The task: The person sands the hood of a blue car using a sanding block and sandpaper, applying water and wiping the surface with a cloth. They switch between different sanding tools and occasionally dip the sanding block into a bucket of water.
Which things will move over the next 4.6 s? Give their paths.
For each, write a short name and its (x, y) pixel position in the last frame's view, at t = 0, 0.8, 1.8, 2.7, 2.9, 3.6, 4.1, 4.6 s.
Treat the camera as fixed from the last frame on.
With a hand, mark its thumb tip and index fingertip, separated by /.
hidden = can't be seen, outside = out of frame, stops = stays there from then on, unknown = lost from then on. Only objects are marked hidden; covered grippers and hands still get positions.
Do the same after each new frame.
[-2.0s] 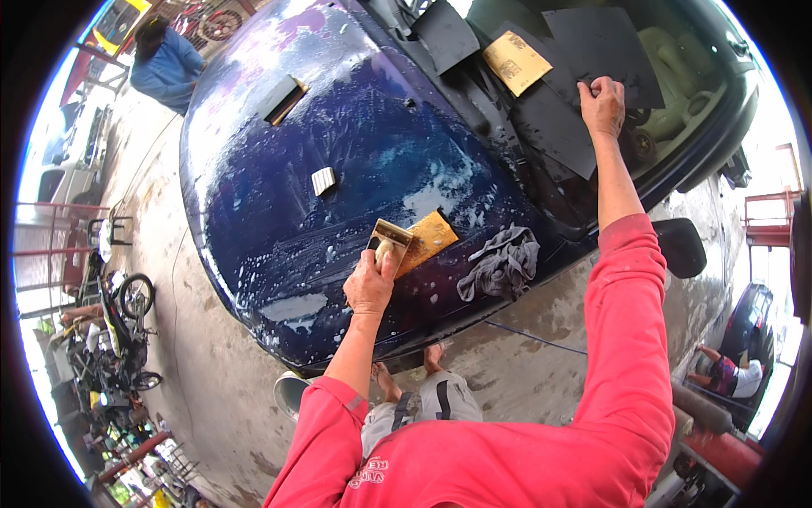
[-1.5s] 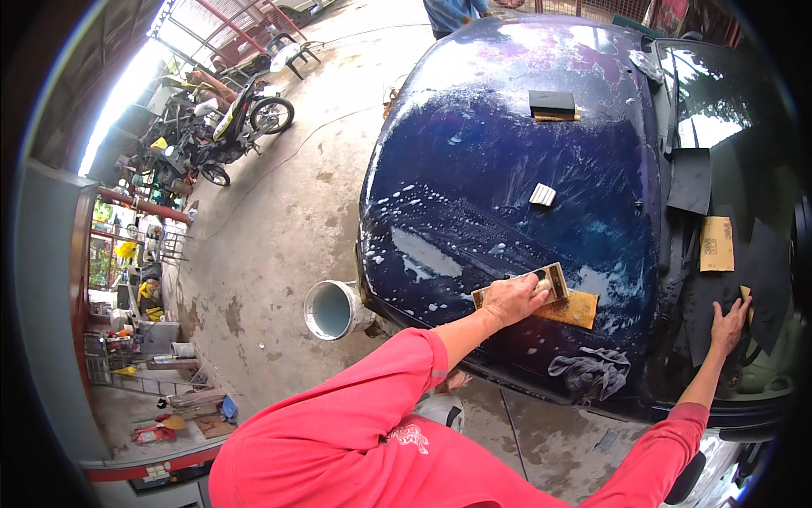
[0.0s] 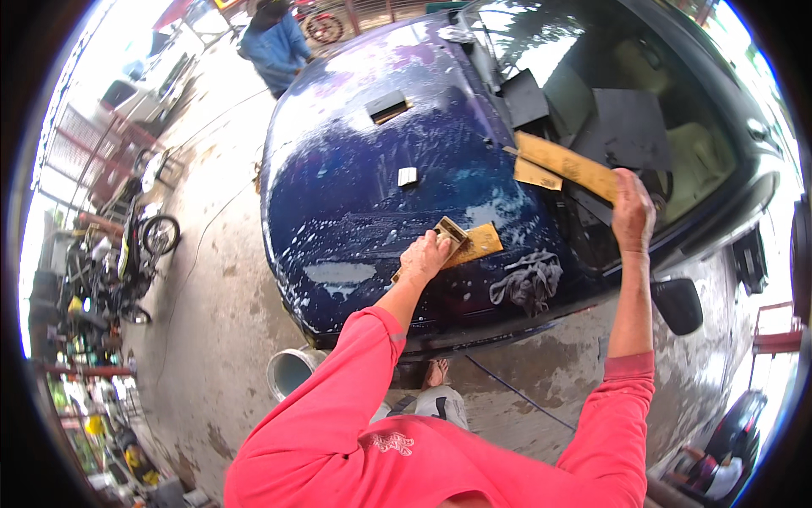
yellow-backed black sandpaper strip: (567, 165) (343, 340) (321, 380) (338, 344) (353, 345) (376, 338) (406, 340) (500, 389)
yellow-backed black sandpaper strip: hidden hidden hidden hidden hidden (337, 333) (335, 323) (368, 298)
left hand: (448, 241)/(433, 239) (328, 328)/(327, 318) (307, 350)/(314, 346) (281, 284)/(288, 302) (301, 289)/(307, 303) (331, 324)/(331, 336) (318, 313)/(320, 317) (356, 284)/(362, 291)
right hand: (623, 180)/(619, 172) (372, 319)/(369, 315) (318, 349)/(325, 345) (352, 300)/(355, 310) (374, 304)/(372, 313) (389, 316)/(387, 320) (424, 324)/(422, 329) (532, 388)/(521, 377)

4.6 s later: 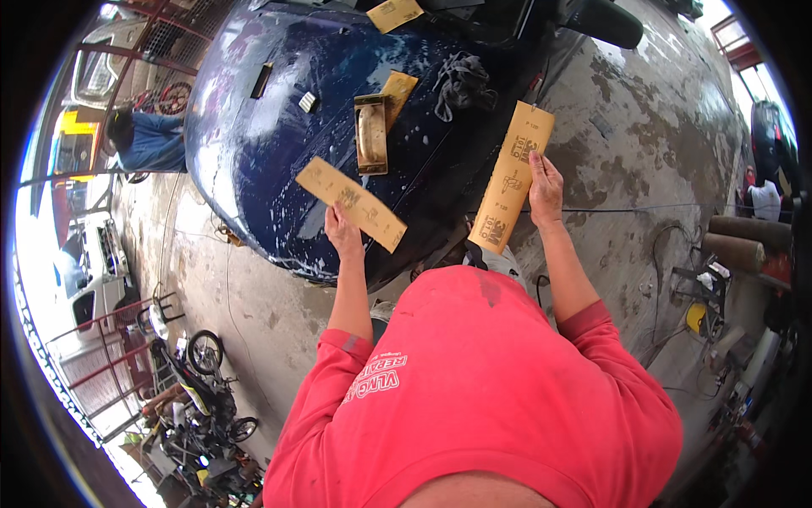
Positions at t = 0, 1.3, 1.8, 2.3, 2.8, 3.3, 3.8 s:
hand sanding block with handle: (370, 133) (373, 153) (285, 233) (276, 275) (294, 276) (302, 277) (319, 274)
yellow-backed black sandpaper strip: (511, 177) (508, 121) (365, 159) (349, 207) (354, 216) (362, 210) (368, 222)
yellow-backed black sandpaper strip: (351, 203) (390, 3) stops
left hand: (334, 201)/(345, 205) (373, 146)/(359, 137) (293, 224)/(286, 202) (281, 274)/(273, 256) (303, 273)/(296, 256) (327, 268)/(310, 248) (337, 260)/(329, 243)
right hand: (535, 153)/(520, 154) (511, 123)/(509, 110) (372, 169)/(319, 182) (350, 233)/(313, 245) (339, 269)/(308, 228) (347, 264)/(324, 220) (361, 258)/(348, 225)

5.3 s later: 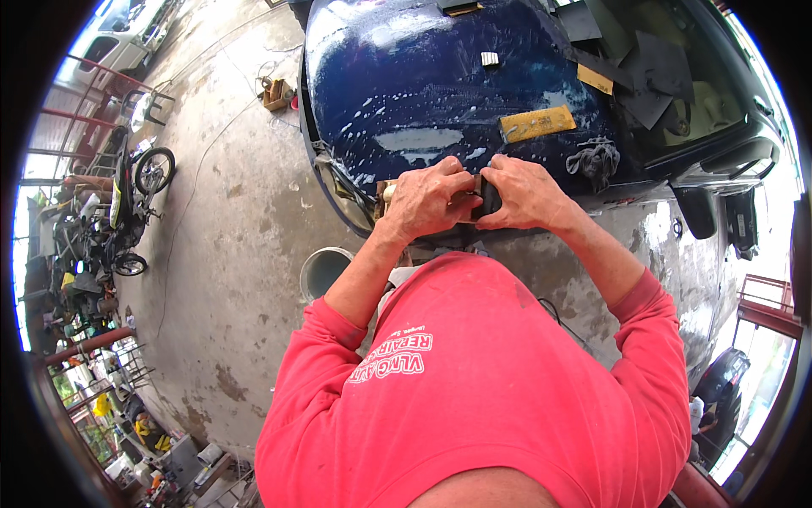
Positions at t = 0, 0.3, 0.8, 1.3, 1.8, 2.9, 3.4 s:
yellow-backed black sandpaper strip: (510, 197) (518, 199) (525, 192) (516, 210) (506, 208) (515, 219) (519, 214)
left hand: (474, 204)/(469, 190) (472, 197)/(469, 187) (462, 202)/(471, 183) (471, 227)/(482, 193) (471, 226)/(475, 185) (485, 231)/(487, 191) (481, 228)/(480, 187)
right hand: (483, 221)/(495, 185) (482, 221)/(493, 190) (467, 222)/(477, 185) (483, 234)/(493, 192) (485, 233)/(489, 184) (502, 198)/(487, 171) (497, 196)/(484, 175)

